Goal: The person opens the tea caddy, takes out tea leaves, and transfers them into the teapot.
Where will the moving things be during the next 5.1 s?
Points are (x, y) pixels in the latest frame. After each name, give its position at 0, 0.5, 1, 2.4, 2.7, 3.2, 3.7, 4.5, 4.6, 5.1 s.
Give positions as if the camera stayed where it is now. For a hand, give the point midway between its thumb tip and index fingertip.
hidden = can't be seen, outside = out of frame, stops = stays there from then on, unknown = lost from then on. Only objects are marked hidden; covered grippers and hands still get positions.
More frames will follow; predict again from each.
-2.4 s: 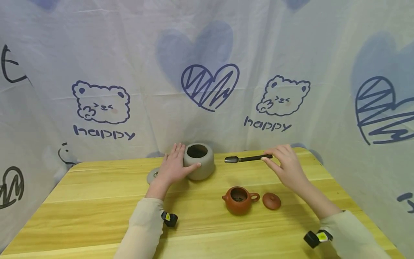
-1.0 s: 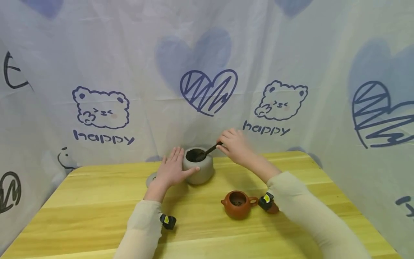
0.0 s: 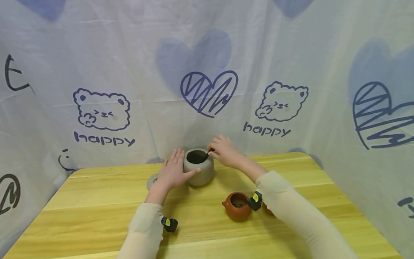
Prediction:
dark long-handled tea scoop: (204, 157) (207, 154) (209, 153) (220, 153) (229, 155) (244, 163) (260, 179) (262, 195) stops
right hand: (207, 152) (209, 149) (214, 148) (230, 151) (238, 154) (255, 162) (272, 177) (272, 192) (272, 192) (270, 190)

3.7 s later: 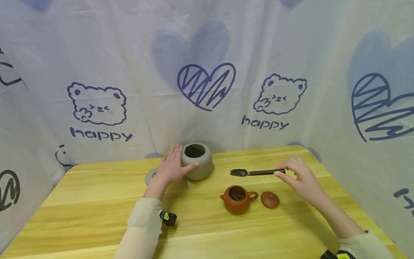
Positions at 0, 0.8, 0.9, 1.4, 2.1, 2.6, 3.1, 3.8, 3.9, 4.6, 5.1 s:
dark long-handled tea scoop: (257, 173) (260, 188) (260, 188) (259, 186) (259, 186) (258, 183) (255, 183) (252, 183) (252, 183) (253, 184) (249, 183)
right hand: (270, 170) (270, 185) (270, 185) (267, 183) (267, 182) (267, 181) (264, 180) (261, 181) (261, 181) (261, 182) (258, 183)

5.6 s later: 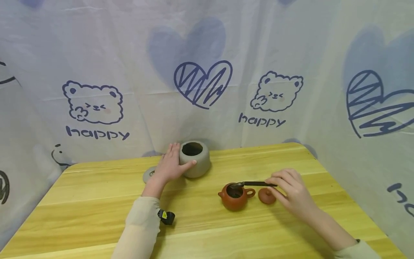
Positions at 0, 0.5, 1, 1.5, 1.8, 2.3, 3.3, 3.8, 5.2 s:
dark long-handled tea scoop: (254, 183) (261, 196) (263, 188) (279, 171) (285, 170) (285, 173) (279, 178) (277, 179) (276, 181)
right hand: (262, 183) (269, 184) (275, 179) (289, 168) (292, 168) (290, 171) (285, 178) (285, 181) (267, 180)

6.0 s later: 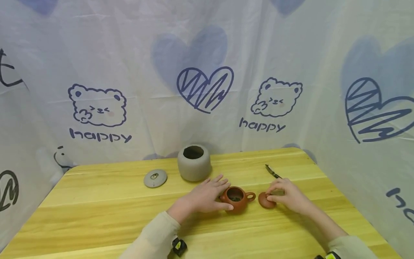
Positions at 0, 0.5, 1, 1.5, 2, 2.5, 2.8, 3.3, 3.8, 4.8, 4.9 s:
red clay teapot lid: (267, 200) (263, 189) (249, 186) (240, 189) (236, 191) (235, 193) stops
right hand: (262, 192) (258, 183) (246, 179) (237, 182) (234, 184) (232, 187) (232, 188) (231, 188) (231, 187) (212, 154) (209, 151)

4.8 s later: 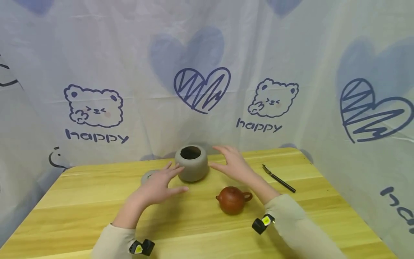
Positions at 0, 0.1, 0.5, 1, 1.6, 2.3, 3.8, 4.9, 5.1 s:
gray round tea caddy lid: (149, 177) (149, 177) (149, 177) (149, 177) (153, 178) (153, 178) (155, 156) (182, 148) (185, 147)
left hand: (186, 175) (179, 172) (159, 167) (154, 168) (158, 173) (158, 174) (160, 154) (185, 146) (188, 145)
right hand: (210, 154) (207, 151) (198, 151) unknown

